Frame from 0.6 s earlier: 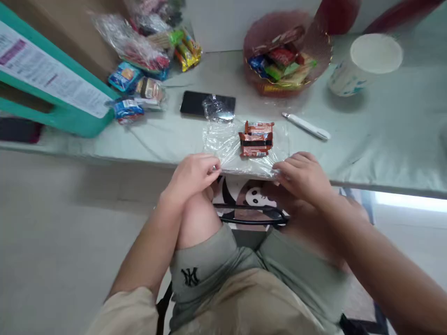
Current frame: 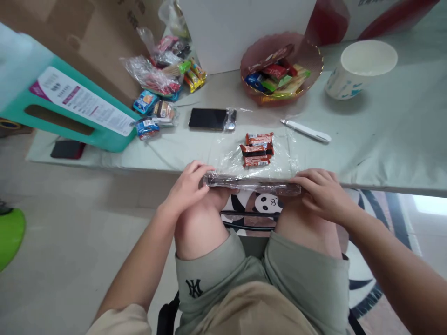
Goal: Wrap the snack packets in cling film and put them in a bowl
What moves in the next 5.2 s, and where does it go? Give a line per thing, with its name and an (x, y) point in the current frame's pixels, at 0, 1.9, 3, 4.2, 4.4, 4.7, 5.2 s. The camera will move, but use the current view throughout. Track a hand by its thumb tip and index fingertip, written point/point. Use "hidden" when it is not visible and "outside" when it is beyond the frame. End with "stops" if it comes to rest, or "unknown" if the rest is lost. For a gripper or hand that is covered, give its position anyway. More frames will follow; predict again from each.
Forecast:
red-brown snack packets: (257, 150) hidden (253, 78) stops
clear cling film sheet: (253, 163) (256, 155) (259, 161) (273, 195) (265, 200) (277, 202) (271, 208)
left hand: (203, 183)/(213, 172) (228, 134)/(229, 146) (223, 139)/(226, 146) (225, 202)/(224, 202) (212, 193)/(213, 196) (212, 178)/(220, 191) (231, 177)/(234, 170)

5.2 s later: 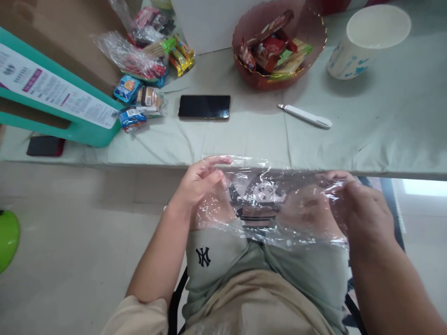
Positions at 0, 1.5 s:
clear cling film sheet: (269, 200) (253, 194)
left hand: (225, 170)/(229, 162) (227, 192)/(238, 170)
right hand: (343, 179)/(329, 190) (288, 195)/(302, 160)

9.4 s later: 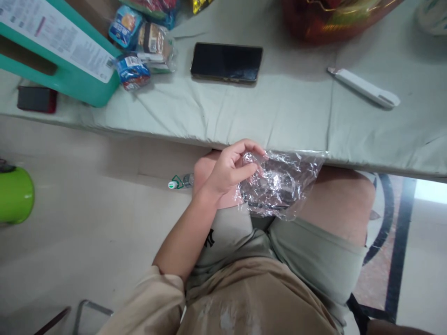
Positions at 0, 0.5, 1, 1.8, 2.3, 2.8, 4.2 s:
clear cling film sheet: (279, 184) (279, 181) (281, 188) (283, 173) (281, 177) (292, 194) (366, 40)
left hand: (257, 169)/(261, 156) (258, 168)/(261, 156) (258, 170)/(261, 157) (249, 150)/(260, 155) (277, 167)/(262, 168) (283, 177)/(281, 174) (361, 52)/(365, 32)

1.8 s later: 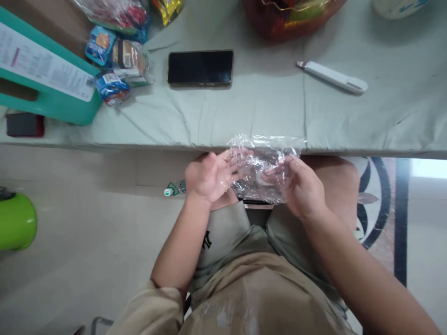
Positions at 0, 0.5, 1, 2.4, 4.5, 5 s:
clear cling film sheet: (264, 169) (263, 173) (272, 188) (316, 36) hidden hidden
left hand: (226, 151)/(242, 154) (256, 164)/(244, 167) (260, 174)/(260, 170) (313, 48)/(314, 29) outside/(209, 31) (48, 50)/(87, 76)
right hand: (286, 159)/(280, 165) (276, 170)/(277, 168) (290, 177)/(286, 162) (309, 51)/(323, 60) unknown

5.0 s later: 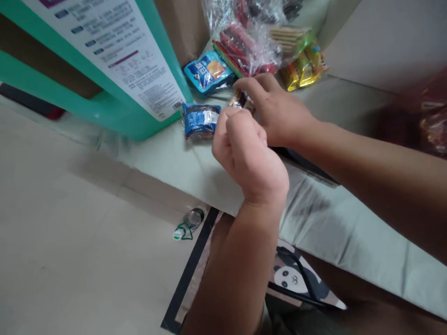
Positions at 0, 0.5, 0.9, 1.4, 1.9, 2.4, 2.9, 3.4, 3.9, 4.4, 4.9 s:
green and white cracker packets: (241, 100) (326, 153) (439, 222) (411, 186) outside (430, 184) (409, 218) (411, 215) (426, 228) (418, 233) (395, 205)
clear cling film wrapper: hidden hidden hidden hidden hidden hidden hidden hidden (407, 199) (386, 209) (418, 209)
white utility knife: outside outside outside (438, 220) outside (434, 235) (429, 215) outside stops
left hand: (224, 96)/(245, 142) (263, 91)/(274, 127) outside (438, 209)/(403, 171) outside/(440, 182) outside/(386, 167) (393, 216)/(377, 215) (410, 222)/(401, 223) (426, 177)/(375, 188) (405, 202)/(379, 205) (354, 169)/(344, 175)

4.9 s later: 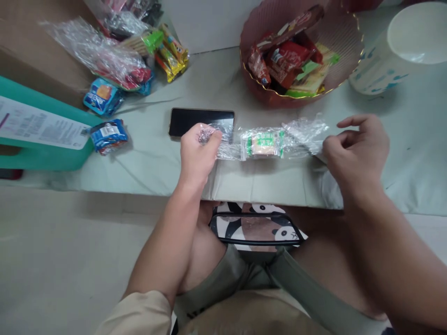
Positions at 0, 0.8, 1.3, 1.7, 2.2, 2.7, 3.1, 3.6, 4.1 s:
clear cling film wrapper: (279, 140) (268, 146) (266, 146) (257, 146) (265, 145) (265, 147) (273, 151) (273, 156) (275, 165)
left hand: (220, 130)/(215, 137) (229, 135)/(229, 136) (232, 138)/(229, 132) (236, 141)/(237, 142) (231, 143)/(233, 149) (237, 145)/(226, 153) (247, 167)/(236, 173) (247, 177)/(232, 178) (247, 179)/(233, 178)
right hand: (326, 139)/(331, 129) (318, 128)/(305, 130) (310, 129)/(300, 131) (278, 155)/(279, 139) (295, 151)/(291, 133) (310, 140)/(299, 136) (295, 153)/(287, 130) (298, 165)/(294, 170) (288, 197)/(280, 204)

